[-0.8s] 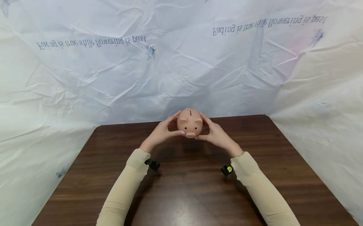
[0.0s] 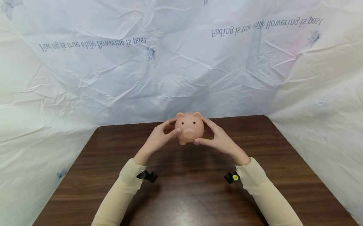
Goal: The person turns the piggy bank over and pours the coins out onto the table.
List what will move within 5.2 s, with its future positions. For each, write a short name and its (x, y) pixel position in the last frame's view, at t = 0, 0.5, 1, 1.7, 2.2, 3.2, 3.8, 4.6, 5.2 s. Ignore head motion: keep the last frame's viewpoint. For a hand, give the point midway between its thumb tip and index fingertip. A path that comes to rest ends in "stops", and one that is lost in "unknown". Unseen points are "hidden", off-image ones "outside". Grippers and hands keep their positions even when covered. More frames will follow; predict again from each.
pink piggy bank: (189, 127) (190, 128) (189, 129) (190, 132) (189, 135) (186, 133) (185, 134) (186, 134) (187, 135)
left hand: (181, 124) (181, 125) (182, 125) (183, 130) (182, 132) (180, 131) (179, 132) (181, 132) (183, 134)
right hand: (199, 128) (199, 128) (199, 127) (200, 127) (199, 129) (197, 135) (190, 140) stops

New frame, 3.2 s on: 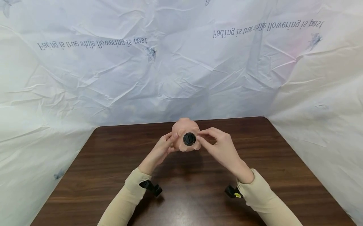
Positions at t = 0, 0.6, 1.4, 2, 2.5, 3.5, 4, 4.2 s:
right hand: (198, 137) (190, 142) (192, 142) (193, 143) (194, 147) (191, 145) (194, 140) (193, 140)

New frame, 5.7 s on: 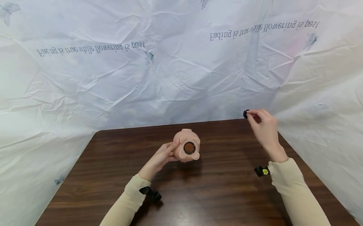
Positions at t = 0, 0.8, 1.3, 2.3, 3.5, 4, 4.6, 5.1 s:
round black stopper: (246, 114) (248, 131) (252, 138) (252, 139) hidden (253, 140) stops
right hand: (250, 114) (252, 131) (256, 137) (256, 139) (229, 127) (215, 132) (203, 140) (200, 144)

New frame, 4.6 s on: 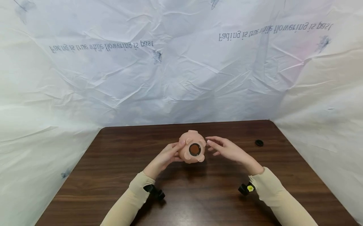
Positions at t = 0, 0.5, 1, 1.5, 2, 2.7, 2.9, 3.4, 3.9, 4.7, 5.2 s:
right hand: (208, 141) (205, 145) (202, 143) (203, 143) (204, 140) (201, 142) (200, 143) (201, 146) (198, 151) (201, 149) (204, 147)

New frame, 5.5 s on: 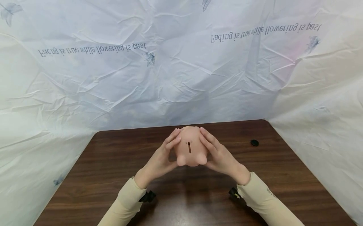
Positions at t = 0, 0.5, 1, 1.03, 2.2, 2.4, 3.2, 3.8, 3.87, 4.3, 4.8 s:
pink piggy bank: (191, 146) (190, 145) (189, 147) (189, 147) (190, 144) (190, 140) (190, 139) (191, 156) (191, 156) (192, 154) (191, 145)
left hand: (183, 151) (183, 150) (184, 149) (184, 149) (184, 142) (184, 139) (184, 145) (185, 149) stops
right hand: (200, 148) (198, 147) (196, 149) (196, 148) (196, 141) (196, 140) (198, 144) (197, 153) (197, 153) (197, 151) (198, 149)

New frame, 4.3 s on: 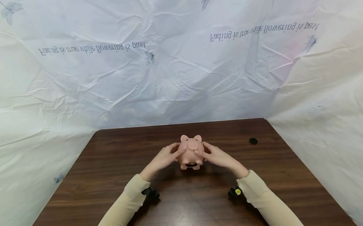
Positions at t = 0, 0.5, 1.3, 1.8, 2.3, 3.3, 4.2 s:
pink piggy bank: (191, 152) (190, 143) (189, 156) (189, 157) (188, 141) (186, 146) (187, 156)
left hand: (185, 147) (184, 147) (184, 155) (184, 156) (180, 149) (179, 152) (182, 155)
right hand: (197, 150) (198, 147) (195, 157) (194, 158) (198, 148) (193, 153) (191, 157)

